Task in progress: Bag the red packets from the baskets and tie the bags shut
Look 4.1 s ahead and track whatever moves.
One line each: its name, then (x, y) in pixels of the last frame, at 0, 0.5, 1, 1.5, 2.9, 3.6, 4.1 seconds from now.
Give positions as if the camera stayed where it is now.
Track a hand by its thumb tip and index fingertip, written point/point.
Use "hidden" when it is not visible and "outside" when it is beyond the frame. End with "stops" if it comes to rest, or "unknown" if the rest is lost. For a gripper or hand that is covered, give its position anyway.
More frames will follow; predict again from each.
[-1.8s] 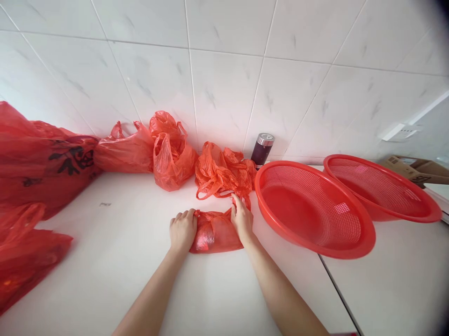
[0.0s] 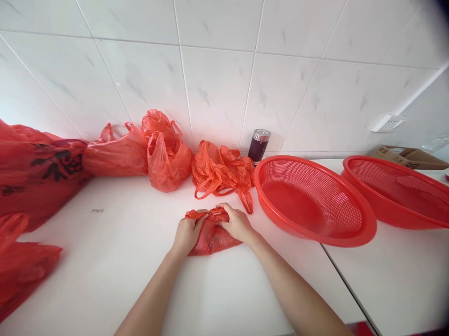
red plastic bag: (213, 234) (213, 234) (215, 233) (210, 232) outside (63, 260) (63, 260)
left hand: (203, 215)/(210, 214) (203, 217)/(204, 223) (201, 216)/(202, 230) (182, 210)/(185, 214) (62, 234)/(60, 226) (239, 200)/(243, 195) (222, 195)/(227, 190)
right hand: (219, 221)/(216, 206) (223, 210)/(220, 205) (232, 202)/(229, 201) (234, 202)/(233, 202) (231, 202)/(231, 202) (322, 252)/(312, 248) (266, 220)/(262, 208)

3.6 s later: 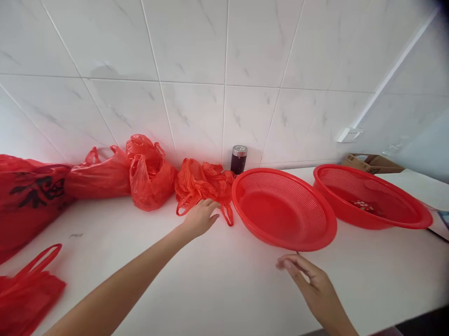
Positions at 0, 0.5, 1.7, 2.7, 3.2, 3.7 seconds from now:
red plastic bag: hidden hidden (245, 258) (231, 249) (238, 258) (217, 260)
left hand: (217, 214)/(221, 209) (205, 211)/(210, 205) (212, 224)/(212, 229) (185, 249)/(199, 226) (202, 269)/(208, 259) (177, 241)/(178, 231)
right hand: (286, 259)/(280, 256) (243, 232)/(240, 221) (306, 239)/(302, 231) (300, 254)/(292, 236) (249, 265)/(242, 264) (247, 278)/(235, 260)

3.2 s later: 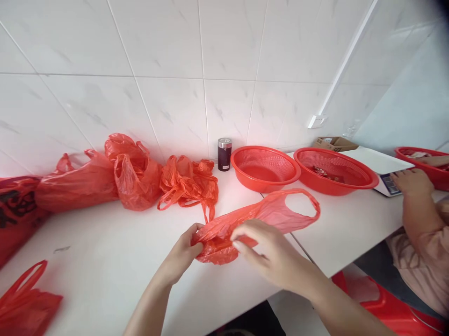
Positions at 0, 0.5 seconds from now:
red plastic bag: (235, 231) (217, 242)
left hand: (205, 248)/(210, 240) (176, 232)/(176, 224)
right hand: (245, 232)/(239, 233) (244, 250)/(232, 239)

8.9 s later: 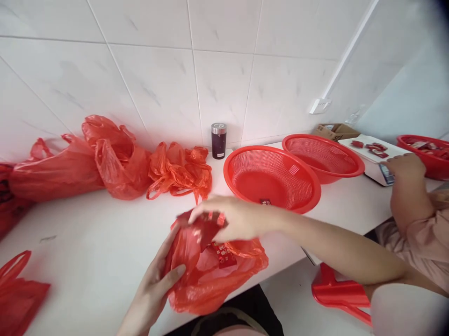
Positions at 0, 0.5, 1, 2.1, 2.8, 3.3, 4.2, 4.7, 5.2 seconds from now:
red plastic bag: (213, 269) (207, 265) (205, 263) (163, 244) (176, 266) (173, 244) (166, 249) (177, 243) (176, 241)
red printed packets: (203, 224) (209, 258) (209, 258) (209, 258) hidden hidden hidden hidden hidden
left hand: (182, 257)/(178, 226) (175, 262)/(172, 233) (157, 267)/(157, 249) (99, 257)/(77, 207) (152, 225)/(158, 180) (160, 184)/(166, 203) (156, 193)/(166, 213) (162, 224)/(172, 228) (167, 209)/(183, 195)
right hand: (216, 236)/(196, 221) (261, 203)/(256, 198) (264, 207)/(261, 200) (243, 170)/(230, 165) (203, 179)/(201, 172) (171, 188)/(168, 185) (177, 196)/(171, 195) (181, 192)/(170, 187) (178, 203)/(184, 209)

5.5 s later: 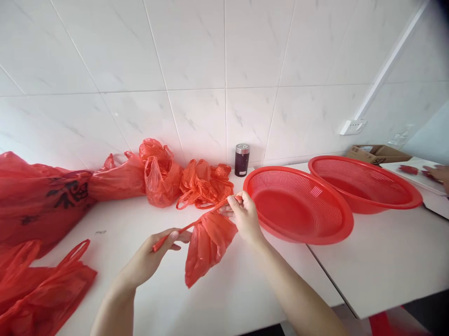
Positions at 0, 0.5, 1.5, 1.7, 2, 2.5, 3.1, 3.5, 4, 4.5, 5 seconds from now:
left hand: (181, 231)/(195, 234) (195, 261)/(195, 277) (185, 259)/(187, 253) (196, 245)/(197, 230) (204, 228)/(209, 227) (202, 232)/(209, 223) (201, 230)/(210, 226) (200, 228)/(207, 222) (199, 227)/(204, 221) (195, 225)/(203, 223) (163, 221)/(157, 211)
right hand: (227, 197)/(236, 205) (221, 203)/(227, 209) (219, 220)/(224, 216) (215, 223)/(220, 219) (214, 220)/(220, 221) (215, 218)/(220, 220) (227, 207)/(232, 215) (231, 205)/(236, 212) stops

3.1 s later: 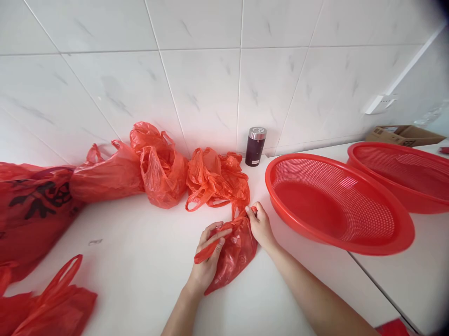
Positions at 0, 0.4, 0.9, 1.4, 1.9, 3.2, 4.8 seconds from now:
red plastic bag: (232, 252) (235, 246) (235, 245) (234, 246) (232, 248) outside outside
left hand: (222, 238)/(230, 231) (221, 237)/(227, 228) (220, 237)/(223, 226) (215, 235)/(221, 228) (177, 242)/(166, 226) outside unknown
right hand: (248, 207)/(254, 215) (253, 204)/(259, 212) (256, 202)/(260, 209) (256, 202)/(260, 209) (255, 203)/(258, 211) (246, 216)/(250, 208) outside

